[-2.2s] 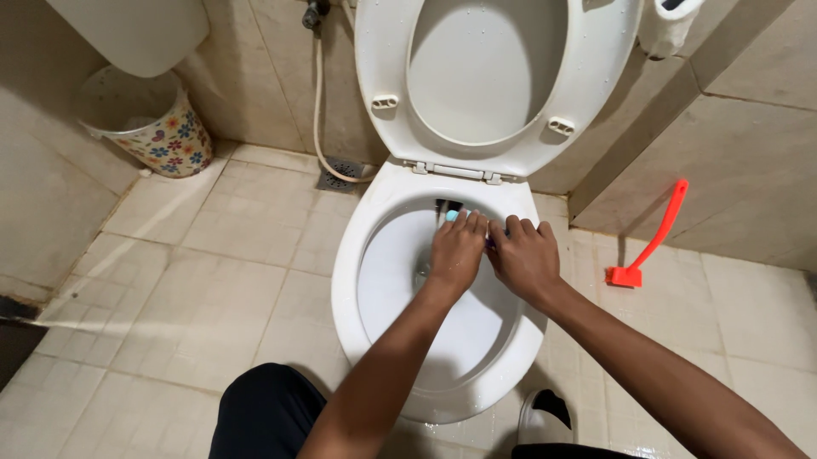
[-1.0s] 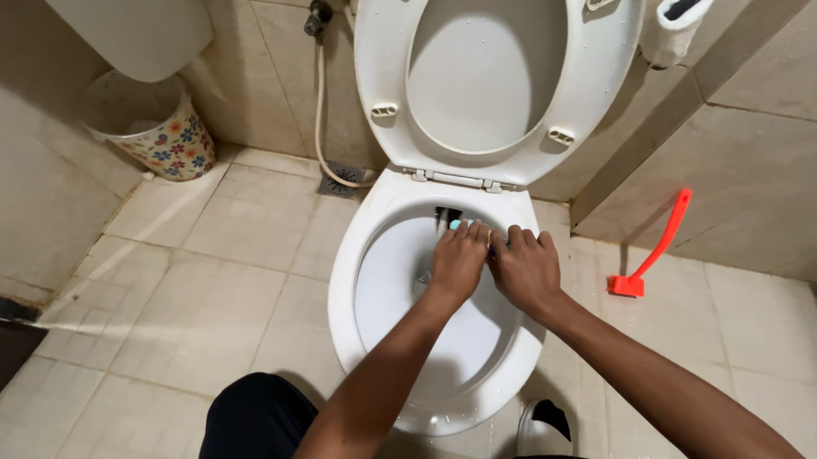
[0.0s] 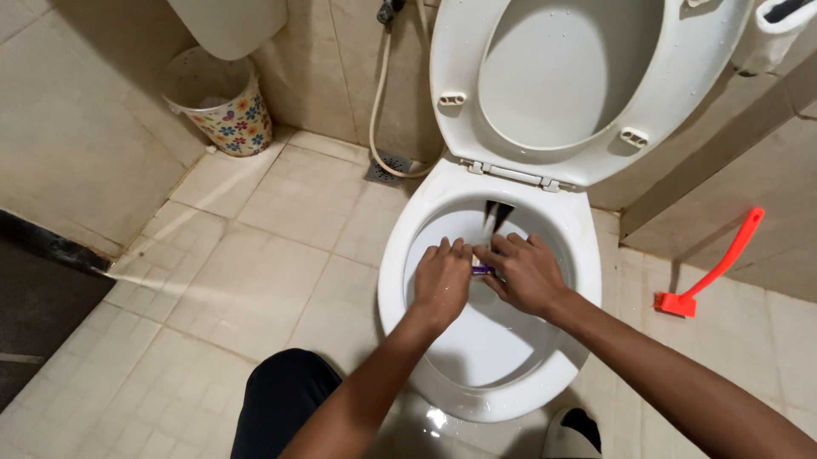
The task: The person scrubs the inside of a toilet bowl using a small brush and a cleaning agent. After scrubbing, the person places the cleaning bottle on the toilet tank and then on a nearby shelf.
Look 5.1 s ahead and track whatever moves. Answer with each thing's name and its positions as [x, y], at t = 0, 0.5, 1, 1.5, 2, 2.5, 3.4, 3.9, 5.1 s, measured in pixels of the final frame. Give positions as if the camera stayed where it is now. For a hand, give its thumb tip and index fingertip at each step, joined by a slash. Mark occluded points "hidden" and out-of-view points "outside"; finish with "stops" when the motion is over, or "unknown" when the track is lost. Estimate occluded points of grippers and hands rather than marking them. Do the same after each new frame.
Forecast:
light blue cleaner bottle with purple label: [481, 264] [490, 307] [520, 334] [538, 313] [537, 272] [506, 248] [522, 266] [550, 311] [477, 277]
left hand: [456, 271]/[461, 252] [479, 326]/[466, 323] [521, 356]/[495, 344] [550, 321]/[535, 317] [535, 276]/[533, 270] [502, 247]/[498, 236] [520, 264]/[521, 256] [547, 318]/[541, 319] [455, 283]/[457, 268]
right hand: [486, 280]/[476, 252] [502, 326]/[478, 300] [536, 351]/[516, 331] [541, 328]/[553, 313] [559, 276]/[548, 257] [516, 256]/[511, 232] [540, 270]/[527, 249] [552, 318]/[549, 304] [480, 292]/[471, 264]

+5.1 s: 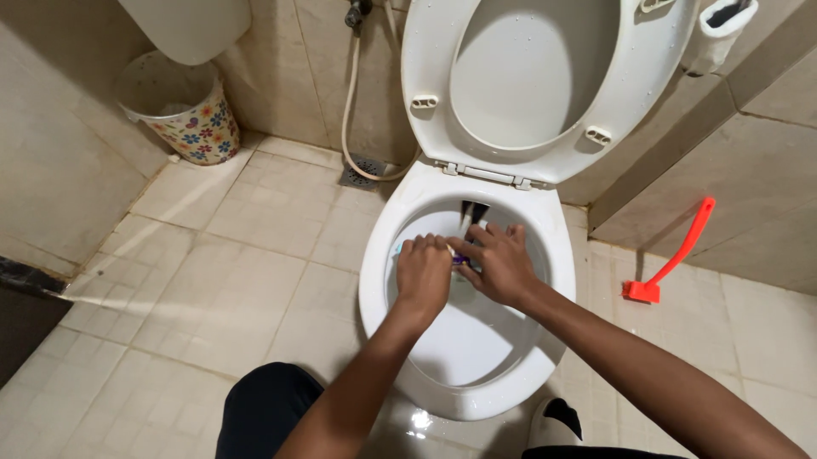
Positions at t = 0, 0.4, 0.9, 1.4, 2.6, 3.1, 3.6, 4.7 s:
light blue cleaner bottle with purple label: [456, 256] [492, 236] [463, 253] [474, 244] [498, 248] [540, 229] [559, 212] [689, 108]
left hand: [435, 263]/[436, 249] [474, 237]/[478, 218] [442, 259]/[447, 240] [452, 248]/[458, 232] [465, 241]/[474, 223] [510, 228]/[546, 199] [555, 226]/[542, 164] [671, 155]/[651, 84]
right hand: [460, 270]/[450, 243] [493, 246]/[490, 223] [468, 263]/[462, 239] [479, 255]/[473, 230] [492, 269]/[499, 230] [513, 245]/[539, 203] [532, 228]/[561, 194] [623, 173]/[657, 122]

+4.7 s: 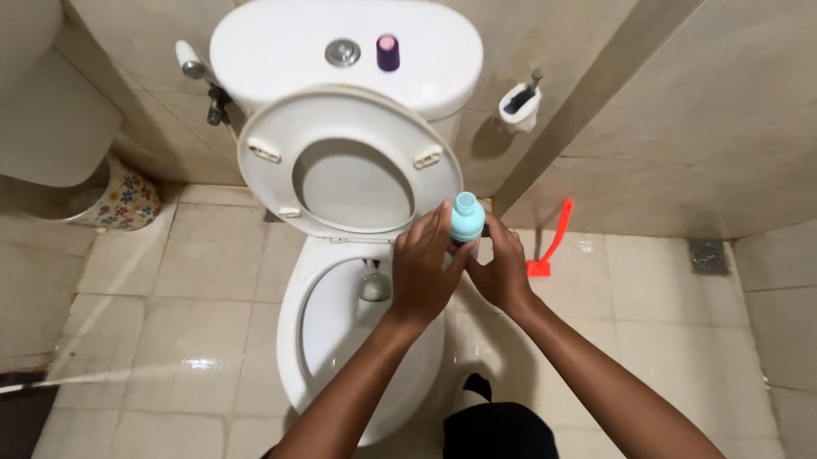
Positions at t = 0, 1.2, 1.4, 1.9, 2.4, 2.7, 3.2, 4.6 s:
light blue cleaner bottle with purple label: [465, 229] outside outside outside outside outside outside outside
purple bottle cap with pink top: [388, 52] [388, 52] [388, 52] [388, 52] [367, 74] [362, 68] [367, 12] outside
left hand: [473, 246]/[446, 201] [435, 67]/outside [434, 66]/outside [375, 136]/[350, 84] [373, 129]/[356, 91] [366, 116]/[354, 84] [372, 111]/[354, 53] outside
right hand: [453, 249]/[469, 210] [420, 45]/[430, 26] [415, 41]/[423, 11] [404, 123]/[415, 85] [369, 99]/[370, 73] [366, 98]/[364, 70] [378, 62]/[373, 21] outside

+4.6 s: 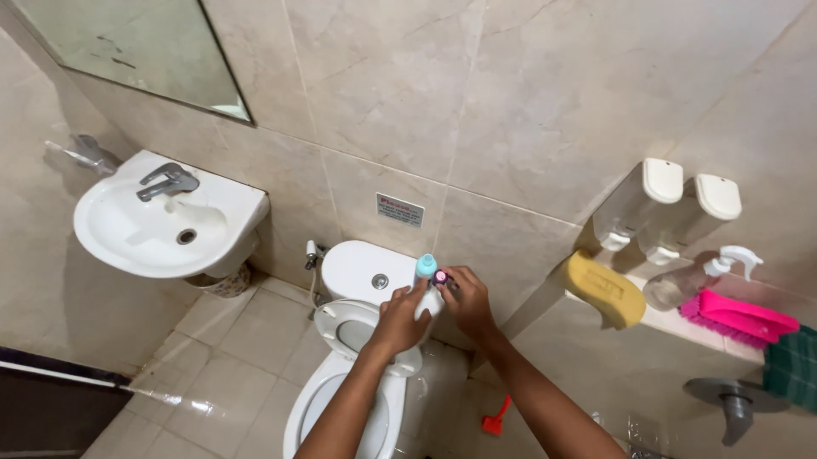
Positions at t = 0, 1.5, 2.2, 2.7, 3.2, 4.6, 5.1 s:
purple bottle cap with pink top: [440, 277] [432, 261] [431, 263] stops
left hand: [428, 316]/[423, 277] [429, 286]/[425, 264] stops
right hand: [439, 286]/[442, 269] [430, 270]/[433, 257] [437, 272]/[426, 255] [437, 276]/[427, 254] [434, 276]/[426, 259] [429, 275]/[429, 262] [427, 276]/[428, 263]

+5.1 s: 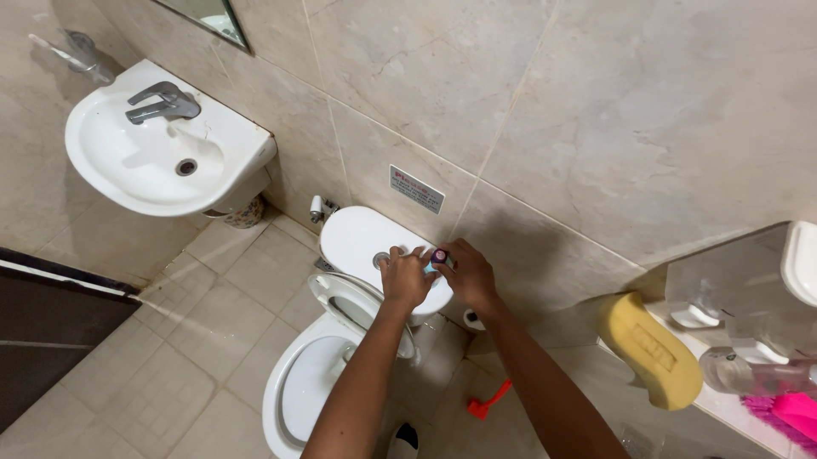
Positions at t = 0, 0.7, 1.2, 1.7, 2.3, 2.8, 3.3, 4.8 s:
light blue cleaner bottle with purple label: [430, 266] [430, 268] [431, 265] [435, 266] [437, 270] [438, 283] [473, 353] [811, 437]
purple bottle cap with pink top: [439, 256] [440, 258] [439, 254] [440, 252] [443, 258] [448, 274] [480, 339] outside
left hand: [436, 277]/[432, 254] [436, 277]/[431, 256] [434, 275]/[430, 251] [431, 276]/[429, 246] [435, 282]/[432, 252] [450, 284]/[442, 255] [484, 344]/[478, 310] [703, 422]/[727, 376]
right hand: [435, 265]/[439, 250] [433, 266]/[442, 254] [432, 262]/[444, 250] [439, 282]/[455, 246] [435, 278]/[449, 250] [442, 289]/[454, 262] [466, 345]/[489, 319] [742, 403]/[810, 386]

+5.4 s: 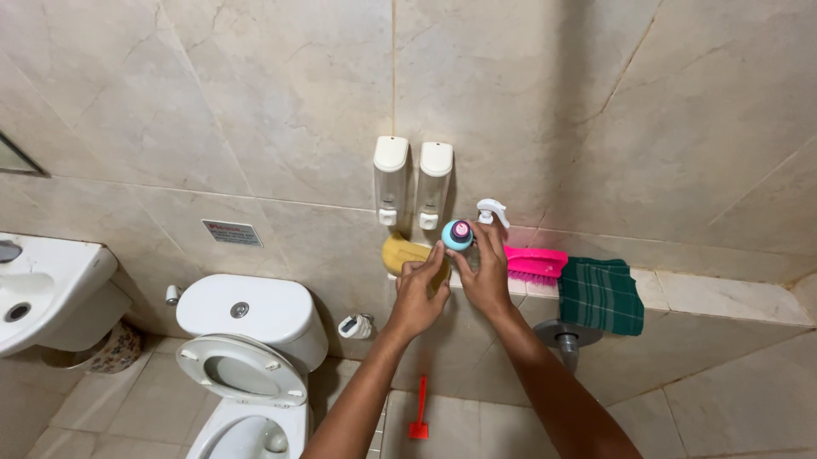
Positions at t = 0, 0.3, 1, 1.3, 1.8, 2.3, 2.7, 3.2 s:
purple bottle cap with pink top: [461, 231] [457, 228] [456, 220] [456, 217] [457, 209] stops
left hand: [447, 289]/[440, 242] [446, 286]/[438, 238] [446, 285]/[436, 237] [446, 282]/[437, 235] [437, 288]/[426, 248] [421, 299]/[420, 267] [420, 302]/[418, 271] [450, 299]/[457, 254]
right hand: [455, 252]/[468, 220] [451, 248]/[464, 217] [448, 245]/[463, 218] [451, 249]/[467, 222] [447, 275]/[459, 240] [435, 305]/[439, 269] [434, 309]/[436, 276] [491, 248]/[507, 226]

